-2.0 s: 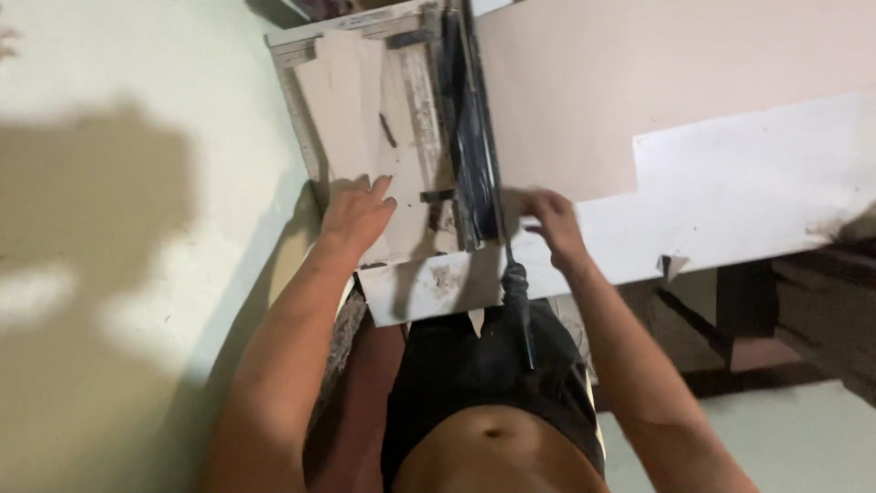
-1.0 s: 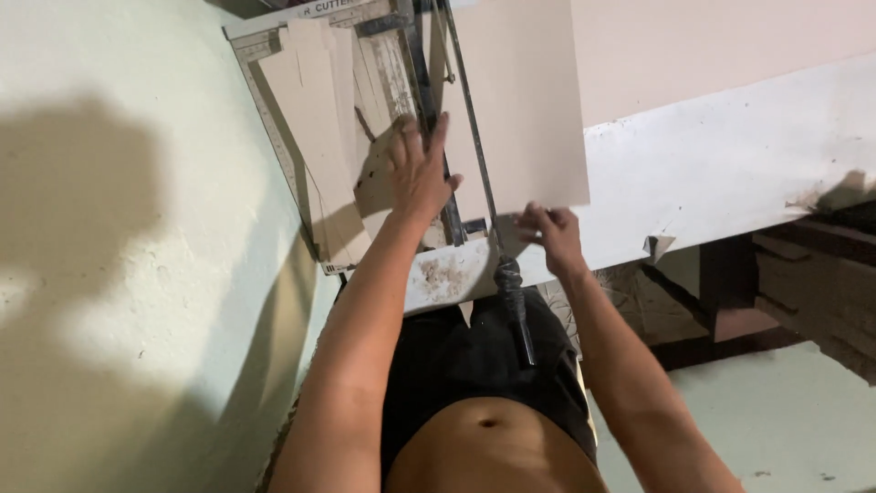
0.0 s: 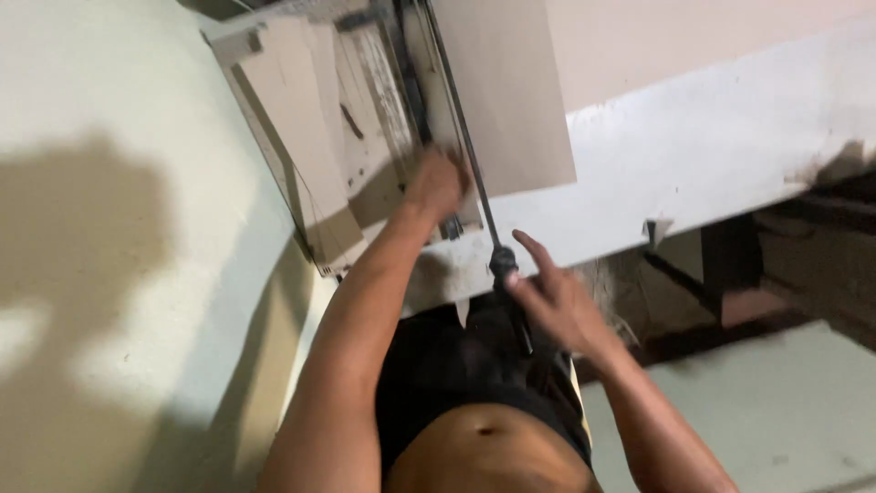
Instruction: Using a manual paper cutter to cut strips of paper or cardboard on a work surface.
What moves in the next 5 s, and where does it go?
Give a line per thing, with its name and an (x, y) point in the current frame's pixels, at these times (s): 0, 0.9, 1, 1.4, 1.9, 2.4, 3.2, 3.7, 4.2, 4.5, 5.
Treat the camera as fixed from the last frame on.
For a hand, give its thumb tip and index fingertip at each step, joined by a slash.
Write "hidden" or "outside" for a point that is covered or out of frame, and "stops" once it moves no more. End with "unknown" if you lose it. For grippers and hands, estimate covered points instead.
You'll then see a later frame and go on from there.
small beige cardboard sheet: (506, 89) (476, 91) (478, 94) (489, 86) (489, 86) (495, 105) (471, 92) (471, 92) (478, 111) (461, 127) (453, 112)
beige cardboard strip: hidden hidden hidden hidden hidden hidden hidden (432, 99) (323, 143) (322, 142) (301, 143)
left hand: (449, 158)/(456, 158) (344, 146)/(294, 96) (386, 136)/(339, 80) (449, 173)/(424, 108) (448, 163)/(431, 105) (365, 203)/(366, 208) (444, 179)/(428, 107) (457, 202)/(454, 203) (373, 220)/(375, 199) (373, 199)/(339, 152) (339, 183)/(295, 124)
right hand: (510, 275)/(527, 231) (538, 167)/(544, 138) (537, 169)/(543, 140) (501, 239)/(538, 177) (481, 287)/(503, 233) (548, 179)/(550, 144) (477, 283)/(496, 233) (508, 226)/(512, 216) (510, 179)/(521, 163) (501, 203)/(503, 175) (498, 190)/(498, 162)

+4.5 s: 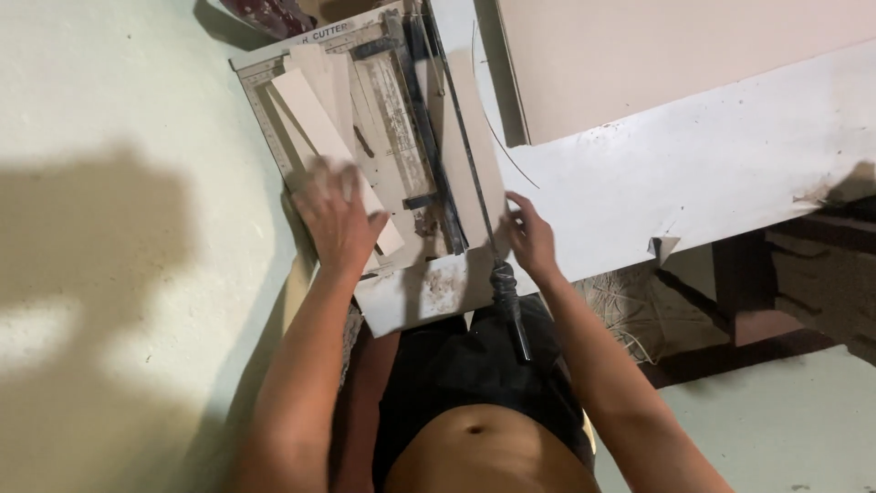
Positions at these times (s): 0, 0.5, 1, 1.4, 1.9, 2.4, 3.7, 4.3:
small beige cardboard sheet: (468, 148) (460, 133) (460, 133) (460, 131) (465, 128) (467, 137) (487, 126) (453, 139)
beige cardboard strip: (337, 162) (318, 162) hidden hidden hidden hidden hidden hidden
left hand: (384, 214)/(352, 170) (352, 199)/(313, 145) (344, 181)/(290, 149) (353, 140)/(292, 122) (456, 202)/(438, 142) (460, 204)/(439, 137) (421, 218)/(424, 200) (434, 211)/(436, 192)
right hand: (506, 219)/(509, 193) (504, 207)/(504, 181) (503, 203)/(503, 177) (507, 205)/(504, 178) (512, 205)/(506, 190) (495, 293)/(506, 248) (507, 199)/(532, 180) (488, 208)/(486, 183)

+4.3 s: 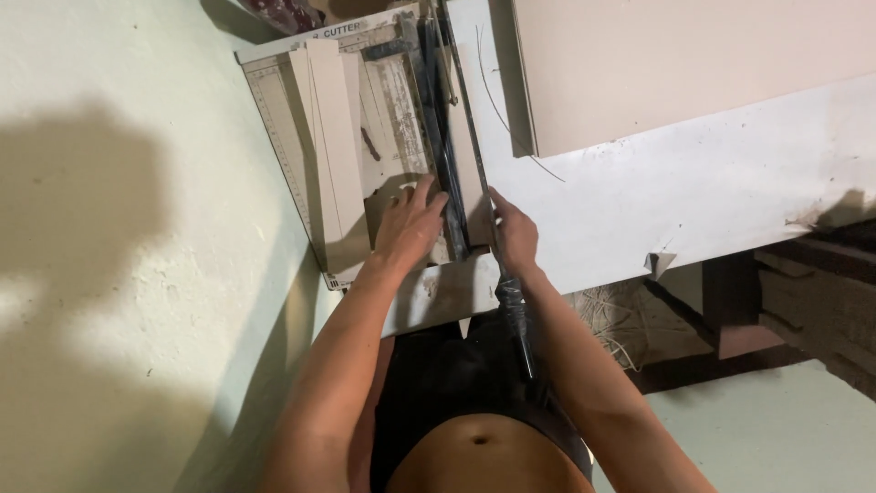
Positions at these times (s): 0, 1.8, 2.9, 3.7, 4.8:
stack of beige cardboard strips: (333, 153) (333, 153) (314, 152) (346, 131) (328, 138)
left hand: (439, 219)/(442, 200) (478, 217)/(476, 211) (289, 115)/(272, 102) (363, 98)/(314, 92) (366, 215)/(306, 182)
right hand: (493, 217)/(492, 192) (531, 280)/(530, 250) (518, 238)/(558, 187) stops

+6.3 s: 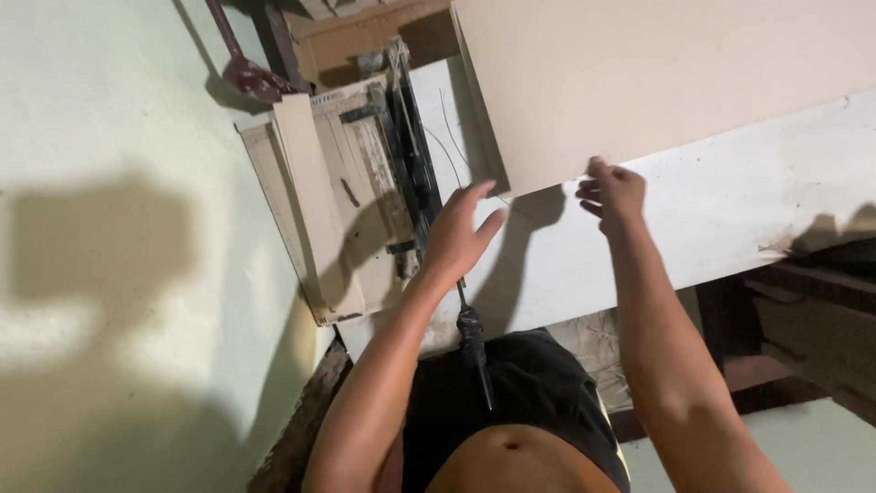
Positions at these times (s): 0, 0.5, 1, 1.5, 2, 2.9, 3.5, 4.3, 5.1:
paper cutter blade lever with black handle: (445, 226) (445, 226) (445, 226) (445, 226) (445, 226) (445, 249) (453, 235) (453, 235) (445, 243)
large beige cardboard sheet: (677, 75) (652, 135) (622, 176) (608, 153) (598, 156) (598, 156) (615, 141) (613, 145) (607, 158)
beige cardboard strip: hidden hidden hidden hidden hidden (419, 186) (293, 207) hidden hidden
left hand: (505, 211)/(490, 182) (426, 304)/(413, 279) (423, 318)/(413, 293) (431, 235)/(417, 198) (428, 243)/(413, 180) (444, 238)/(450, 249) (329, 245)/(342, 245) (437, 230)/(410, 172) (425, 234)/(432, 206)
right hand: (597, 156)/(593, 172) (598, 219)/(607, 223) (542, 278)/(552, 282) (520, 252)/(519, 248) (504, 257)/(506, 270) (457, 349)/(466, 305) (555, 235)/(574, 244) (525, 242)/(529, 240) (454, 359)/(483, 301)

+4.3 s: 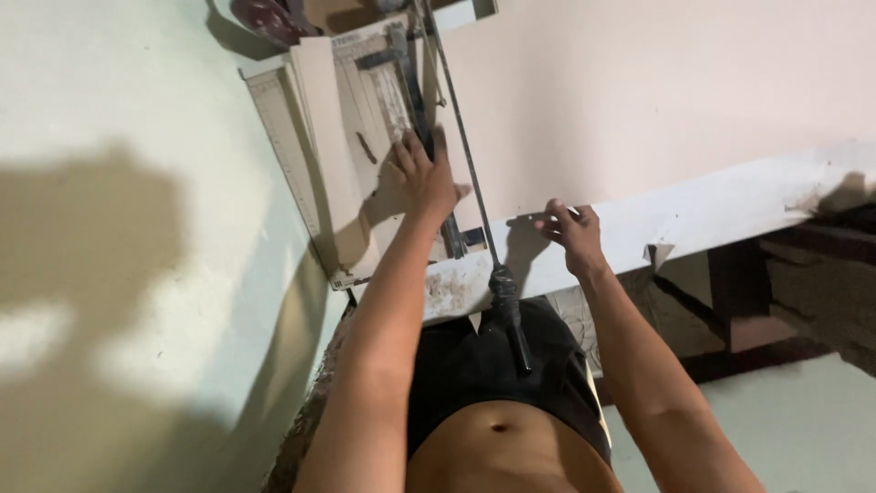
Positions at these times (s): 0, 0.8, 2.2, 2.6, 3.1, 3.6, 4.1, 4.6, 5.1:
beige cardboard strip: hidden hidden hidden hidden (421, 165) (335, 161) hidden hidden hidden
left hand: (462, 188)/(435, 124) (448, 193)/(455, 163) (458, 207)/(442, 139) (454, 208)/(444, 140) (453, 226)/(448, 236) (374, 200)/(372, 165) (465, 215)/(443, 149) (457, 213)/(444, 145) (484, 244)/(474, 253)
right hand: (552, 201)/(555, 201) (488, 320)/(515, 260) (535, 231)/(533, 233) (497, 294)/(501, 253) (548, 249)/(551, 238) (598, 200)/(611, 206) (560, 205)/(562, 213) (495, 292)/(504, 253) (505, 195)/(501, 183)

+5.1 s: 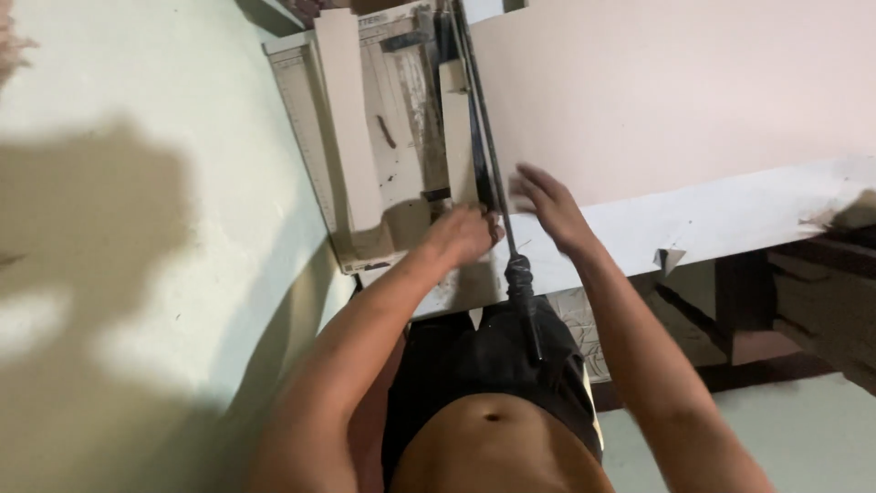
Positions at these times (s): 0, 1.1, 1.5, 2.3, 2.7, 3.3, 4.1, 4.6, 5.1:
large beige cardboard sheet: (684, 93) (705, 91) (700, 119) (699, 105) (699, 105) (699, 105) (694, 100) (700, 96) (700, 96)
beige cardboard strip: hidden hidden hidden hidden hidden (413, 140) (331, 125) stops
left hand: (497, 232)/(486, 241) (362, 150)/(306, 118) (372, 157)/(319, 128) (470, 192)/(456, 129) (466, 192)/(459, 123) (428, 213)/(421, 224) (483, 199)/(464, 138) (472, 200)/(464, 132) (469, 202)/(458, 203)
right hand: (523, 182)/(519, 172) (628, 192)/(634, 201) (619, 211)/(628, 222) (566, 223)/(564, 224) (505, 285)/(515, 243) (563, 234)/(564, 232) (559, 198)/(551, 220) (504, 287)/(513, 248) (558, 228)/(567, 235)

